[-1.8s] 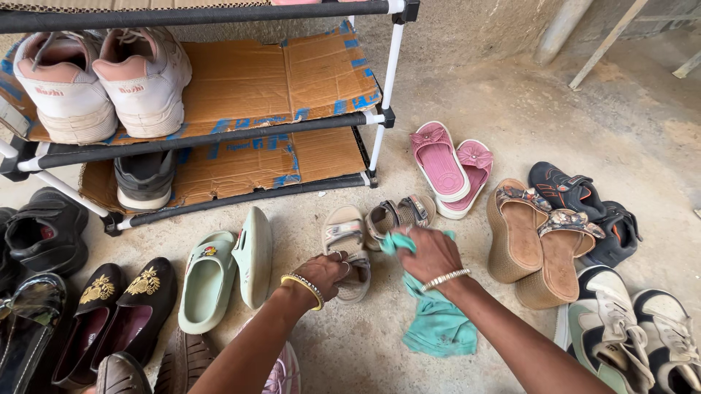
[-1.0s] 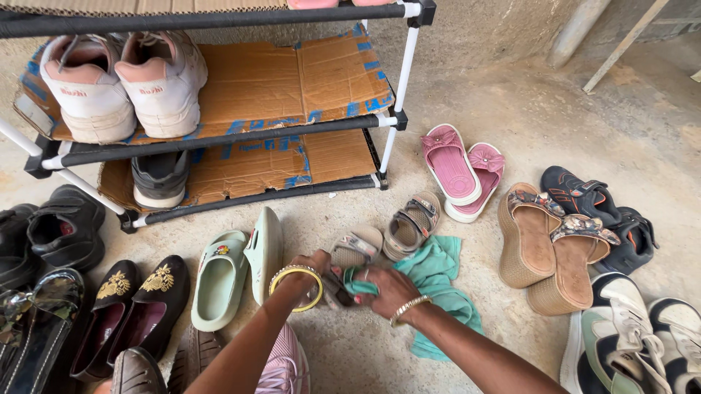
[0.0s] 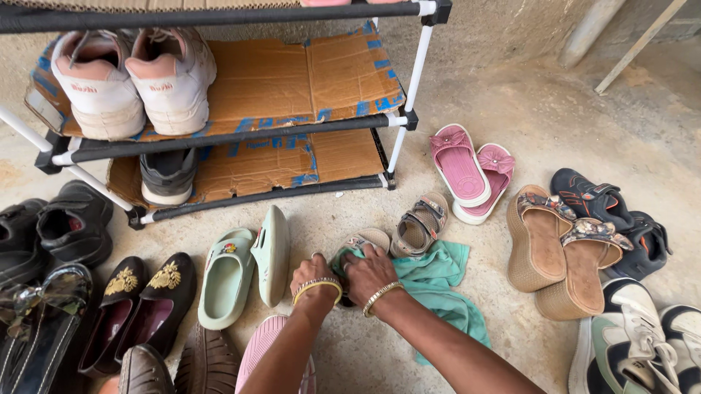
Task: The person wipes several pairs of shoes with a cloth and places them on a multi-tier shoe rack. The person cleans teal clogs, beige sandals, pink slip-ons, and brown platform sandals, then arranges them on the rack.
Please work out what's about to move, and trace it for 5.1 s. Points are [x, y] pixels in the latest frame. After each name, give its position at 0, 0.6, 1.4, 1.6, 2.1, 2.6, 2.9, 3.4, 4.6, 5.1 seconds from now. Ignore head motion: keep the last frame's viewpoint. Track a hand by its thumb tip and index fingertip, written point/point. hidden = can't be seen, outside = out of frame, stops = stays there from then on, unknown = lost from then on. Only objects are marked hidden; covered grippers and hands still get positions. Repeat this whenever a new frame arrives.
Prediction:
teal cloth: [438, 290] [440, 298] [420, 289] [424, 289] [429, 294] [442, 314] [475, 342] [456, 326] stops
beige strap sandal: [356, 257] [357, 260] [356, 269] [350, 266] [351, 265] [354, 265] [357, 266] [358, 254] [352, 239] [354, 207]
left hand: [330, 274]/[319, 265] [331, 274]/[319, 265] [375, 289]/[344, 256] [365, 283]/[341, 262] [353, 282]/[337, 263] [352, 282]/[341, 260] [349, 291]/[341, 265] [358, 272]/[340, 238] [319, 246]/[312, 228] [318, 244]/[312, 225]
right hand: [354, 283]/[348, 270] [356, 283]/[344, 266] [369, 244]/[352, 231] [373, 258]/[350, 245] [395, 264]/[378, 258] [416, 297]/[418, 289] [435, 301]/[444, 293] [362, 271]/[367, 259] [387, 253]/[377, 250] [369, 232]/[371, 237]

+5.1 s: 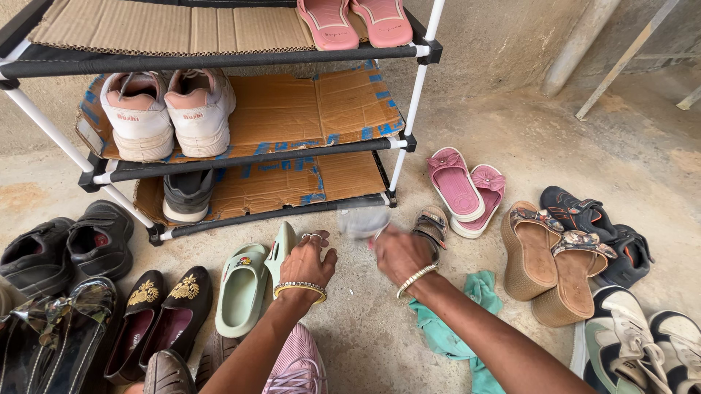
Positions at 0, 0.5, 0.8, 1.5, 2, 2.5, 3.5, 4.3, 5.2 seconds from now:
beige strap sandal: [363, 219] [358, 276] [366, 273] [358, 273] [358, 232] [358, 272] [353, 256] [218, 100] outside
beige strap sandal: [429, 231] [429, 231] [425, 231] [400, 272] [429, 219] [406, 266] [392, 251] [301, 90] outside
left hand: [332, 252]/[325, 235] [343, 252]/[331, 242] [366, 295]/[346, 259] [356, 282]/[347, 267] [347, 258]/[353, 241] [361, 277]/[348, 270] [355, 275]/[343, 261] [245, 135]/[192, 82] outside
right hand: [377, 241]/[379, 246] [369, 239]/[366, 225] [409, 243]/[426, 222] [408, 267]/[404, 261] [420, 250]/[420, 251] [407, 263]/[406, 255] [403, 270]/[408, 256] [330, 145]/[336, 113] outside

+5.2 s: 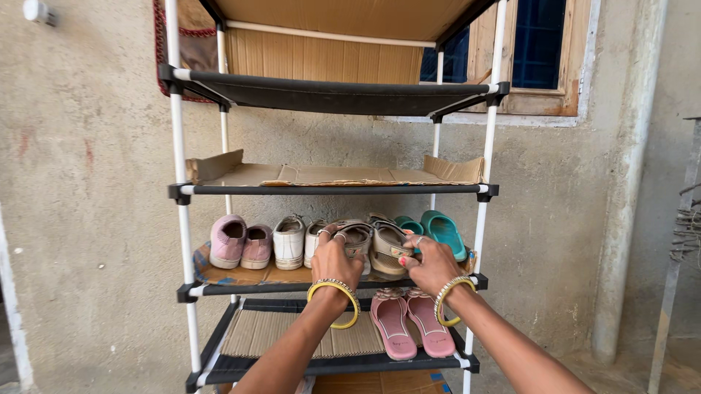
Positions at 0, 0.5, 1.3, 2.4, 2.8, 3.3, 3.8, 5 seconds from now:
left hand: [358, 257]/[344, 241] [362, 258]/[351, 246] [353, 254]/[344, 240] [361, 270]/[350, 254] [359, 274]/[355, 251] [367, 264]/[362, 250] [370, 262]/[366, 250] [367, 276]/[366, 255]
right hand: [406, 258]/[407, 245] [400, 255]/[400, 242] [391, 263]/[388, 259] [379, 268]/[377, 244] [383, 266]/[377, 242] [385, 264]/[376, 245] [390, 261]/[385, 255] [392, 252]/[397, 238]

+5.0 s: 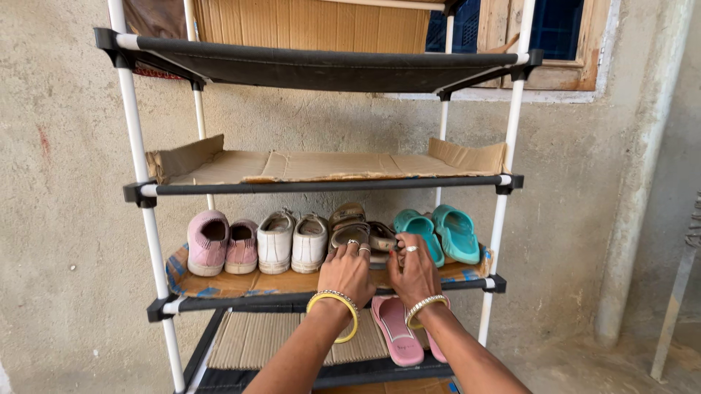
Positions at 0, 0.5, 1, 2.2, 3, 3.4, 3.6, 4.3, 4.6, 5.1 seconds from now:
left hand: [364, 279]/[361, 253] [423, 361]/[426, 336] outside outside outside outside outside outside outside outside
right hand: [392, 251]/[399, 235] [437, 370]/[437, 352] outside outside outside outside outside outside outside outside

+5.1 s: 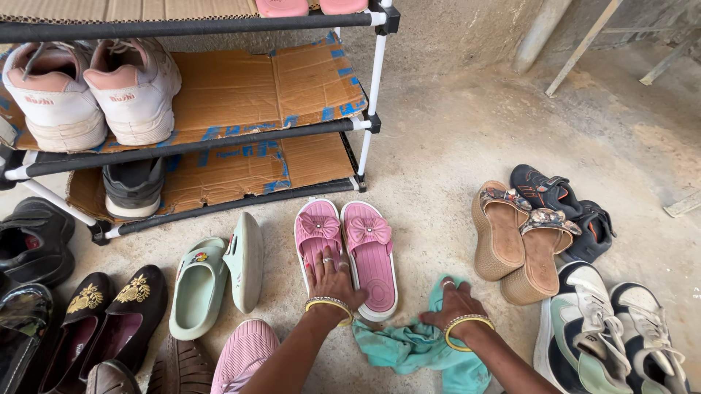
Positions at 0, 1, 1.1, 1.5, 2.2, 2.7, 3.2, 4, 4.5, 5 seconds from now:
teal cloth: [433, 343] [421, 279] [422, 261] [401, 247] [409, 260] [406, 275] [380, 284] [389, 288] [367, 268] [374, 268]
left hand: [365, 294]/[341, 252] [367, 296]/[345, 246] [368, 295]/[346, 250] [366, 290]/[346, 252] [368, 313]/[345, 242] [368, 311]/[340, 236] [314, 292]/[298, 228] [318, 312]/[309, 252] [307, 272]/[309, 251] [306, 266]/[301, 256]
right hand: [423, 320]/[445, 285] [415, 247]/[404, 223] [409, 225]/[403, 181] [384, 251]/[363, 225] [374, 295]/[366, 256] [402, 318]/[375, 294] [333, 305]/[324, 255] [355, 328]/[345, 301] [327, 240]/[300, 209] [327, 223]/[330, 203]

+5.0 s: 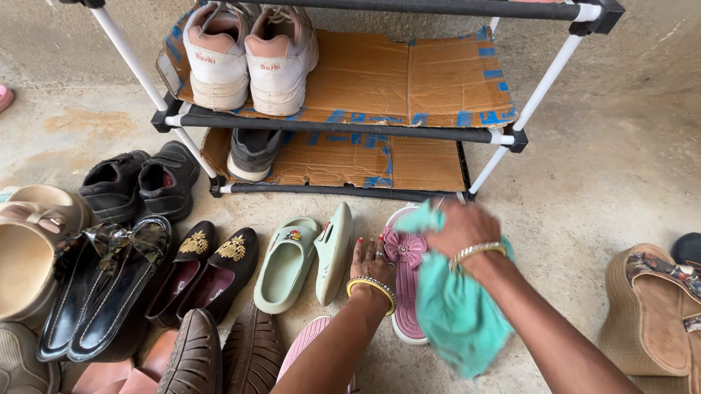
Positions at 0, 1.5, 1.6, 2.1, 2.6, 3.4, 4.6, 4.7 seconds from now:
teal cloth: [458, 295] [451, 341] [452, 339] [460, 340] [494, 339] [539, 331] [542, 330] [543, 346]
pink slide with bow (left foot): [406, 271] [406, 271] [406, 271] [406, 271] [413, 267] [428, 257] [488, 243] [488, 245]
pink slide with bow (right foot): [483, 284] [483, 284] [483, 284] [483, 284] [483, 284] [483, 284] [498, 284] [499, 287]
left hand: [388, 271]/[384, 257] [384, 278]/[387, 264] [382, 278]/[388, 250] [389, 284]/[391, 247] [441, 297]/[428, 277] [459, 271]/[429, 249] [472, 270]/[475, 260] [471, 270]/[473, 261]
right hand: [428, 237]/[436, 215] [437, 336]/[433, 304] [438, 307]/[441, 274] [449, 368]/[431, 336] [490, 321]/[500, 292] [591, 311]/[604, 298] [527, 320]/[530, 298] [531, 349]/[528, 321]

